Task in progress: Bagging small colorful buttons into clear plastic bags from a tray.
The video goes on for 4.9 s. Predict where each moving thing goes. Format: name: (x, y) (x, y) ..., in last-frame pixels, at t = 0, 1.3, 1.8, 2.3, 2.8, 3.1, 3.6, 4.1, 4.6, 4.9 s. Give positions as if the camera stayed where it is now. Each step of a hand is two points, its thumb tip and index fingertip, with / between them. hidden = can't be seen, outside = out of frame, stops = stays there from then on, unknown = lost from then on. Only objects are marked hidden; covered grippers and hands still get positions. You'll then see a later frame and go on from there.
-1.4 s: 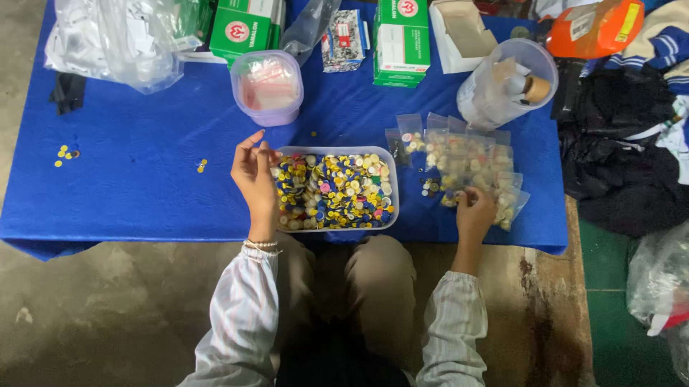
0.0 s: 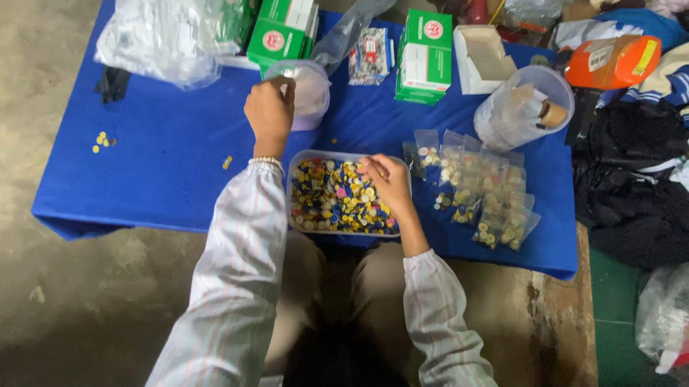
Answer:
small clear zip bag: hidden (357, 184) (355, 190) (348, 188) (344, 176) (347, 182) (350, 169) (355, 186) (341, 182) (314, 168)
left hand: (290, 84)/(291, 86) (357, 187)/(353, 167) (361, 209)/(357, 181) (355, 204)/(352, 168) (352, 186)/(341, 192) (348, 191)/(341, 195) (350, 190)/(343, 195) (353, 192)/(356, 175) (345, 188)/(341, 177) (336, 173)/(317, 156)
right hand: (365, 161)/(360, 158) (370, 183)/(372, 177) (359, 188)/(363, 182) (362, 187)/(358, 185) (352, 190)/(353, 184) (356, 188)/(354, 183) (369, 180)/(363, 180) (365, 190)/(353, 186) (358, 185)/(356, 177) (365, 200)/(369, 192)

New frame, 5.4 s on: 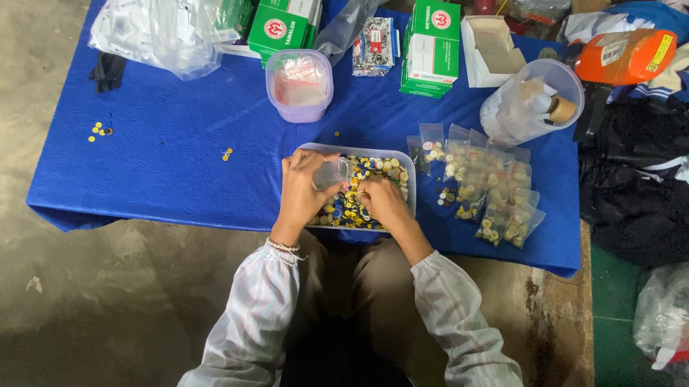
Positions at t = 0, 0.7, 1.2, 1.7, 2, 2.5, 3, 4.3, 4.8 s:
small clear zip bag: (332, 173) (339, 178) (338, 176) (330, 171) (332, 172) (339, 177) (341, 176) (348, 176) (341, 170)
left hand: (343, 189)/(339, 160) (345, 193)/(344, 166) (347, 188)/(341, 163) (346, 180)/(333, 155) (346, 183)/(337, 158) (344, 187)/(344, 162) (345, 190)/(345, 166) (340, 176)/(343, 175) (353, 185)/(342, 137)
right hand: (362, 196)/(369, 201) (362, 177)/(362, 173) (369, 164)/(367, 161) (370, 199)/(366, 190) (366, 198)/(365, 192) (377, 185)/(382, 175) (356, 176)/(358, 167) (363, 172)/(356, 166) (351, 167)/(356, 158)

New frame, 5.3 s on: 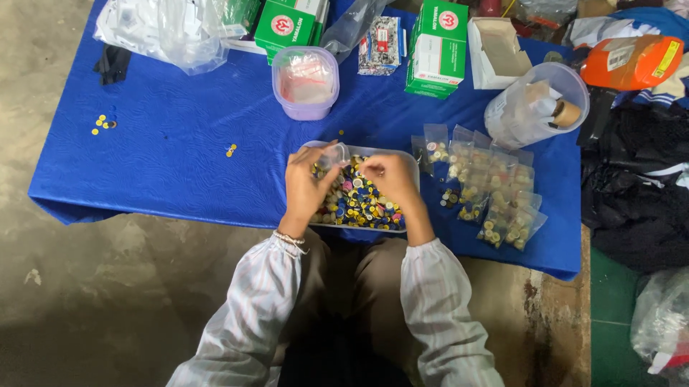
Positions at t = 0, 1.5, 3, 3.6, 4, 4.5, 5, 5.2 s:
small clear zip bag: (334, 158) (340, 171) (344, 174) (332, 160) (325, 158) (336, 167) (343, 173) (344, 168)
left hand: (342, 162)/(338, 151) (349, 182)/(346, 158) (354, 183)/(346, 166) (350, 168)/(339, 151) (333, 153)/(324, 155) (352, 174)/(337, 161) (353, 184)/(345, 167) (357, 176)/(344, 167)
right hand: (361, 170)/(358, 168) (355, 170)/(353, 163) (381, 167)/(379, 158) (368, 163)/(367, 163) (362, 205)/(364, 205) (373, 184)/(367, 179) (355, 167)/(354, 160) (364, 164)/(361, 152)

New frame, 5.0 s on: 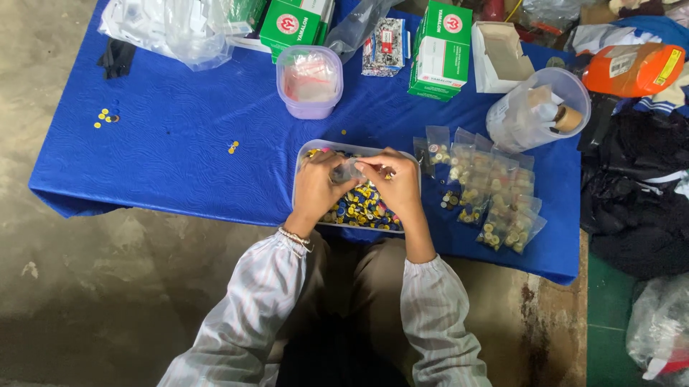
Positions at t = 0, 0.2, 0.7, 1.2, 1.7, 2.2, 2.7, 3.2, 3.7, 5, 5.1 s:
small clear zip bag: (347, 171) (348, 166) (366, 162) (354, 165) (366, 154) (349, 156) (342, 170) (354, 173) (348, 176) (362, 173) (361, 175)
left hand: (357, 182)/(348, 164) (361, 174)/(347, 165) (353, 174)/(357, 165) (365, 175)/(355, 171) (358, 172)/(364, 161) (344, 167)/(347, 154) (336, 174)/(342, 171) (349, 174)/(346, 172) (350, 173)/(355, 165) (351, 169)/(356, 170) (353, 169)/(358, 170)
right hand: (358, 165)/(358, 157) (368, 162)/(365, 150) (384, 155)/(385, 144) (363, 169)/(362, 162) (369, 166)/(367, 161) (375, 168)/(373, 163) (368, 190)/(367, 187) (369, 172)/(366, 172) (357, 172)/(353, 174) (367, 168)/(367, 164) (362, 172)/(362, 165)

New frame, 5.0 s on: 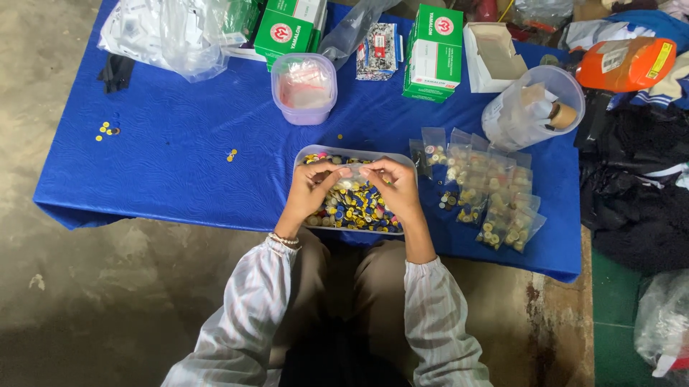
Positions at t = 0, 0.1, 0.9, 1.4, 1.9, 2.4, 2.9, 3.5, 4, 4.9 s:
small clear zip bag: (353, 176) (352, 178) (361, 178) (383, 166) (477, 218) stops
small clear zip bag: hidden hidden hidden hidden hidden hidden (303, 89) (364, 157) (358, 181) (346, 164)
left hand: (346, 173)/(350, 173) (347, 173)/(352, 173) (347, 172)/(349, 171) (342, 164)/(346, 150) (316, 153)/(323, 145) (313, 121)/(308, 105) (310, 106)/(310, 104) (359, 189)/(361, 185) (344, 173)/(350, 173) (353, 181)/(352, 179)
right hand: (362, 172)/(361, 167) (357, 175)/(357, 169) (360, 175)/(364, 174) (386, 175)/(380, 171) (485, 217)/(485, 218) (485, 224)/(501, 209) (494, 207)/(502, 205) (375, 158)/(370, 148) (361, 168)/(359, 164) (352, 175)/(354, 170)

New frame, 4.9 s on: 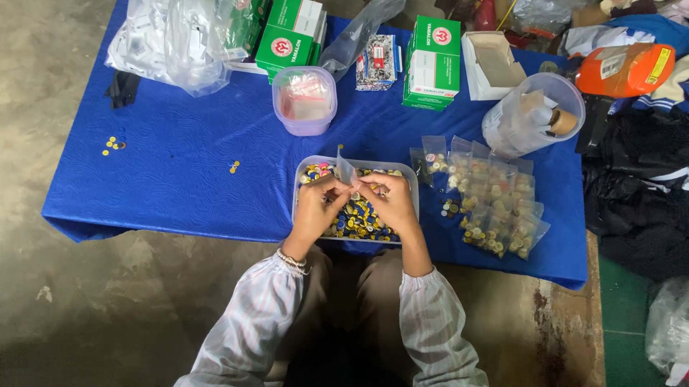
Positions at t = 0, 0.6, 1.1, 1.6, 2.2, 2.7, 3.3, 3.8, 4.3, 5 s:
small clear zip bag: (347, 174) (356, 173) (348, 186) (354, 193) (353, 193) (355, 195) (351, 197) (351, 185) (355, 188) (314, 173)
left hand: (353, 191)/(353, 189) (356, 195)/(350, 195) (356, 194)/(352, 173) (360, 204)/(356, 183) (361, 203)/(357, 187) (358, 203)/(358, 192) (355, 194)/(355, 185) (360, 196)/(356, 173) (355, 188)/(353, 182) (337, 178)/(315, 155)
right hand: (353, 185)/(355, 180) (364, 184)/(360, 178) (354, 188)/(353, 183) (362, 185)/(358, 178) (361, 187)/(367, 179) (361, 188)/(369, 179) (363, 191)/(370, 186) (361, 185)/(352, 183) (349, 189)/(357, 179) (340, 226)/(342, 215)

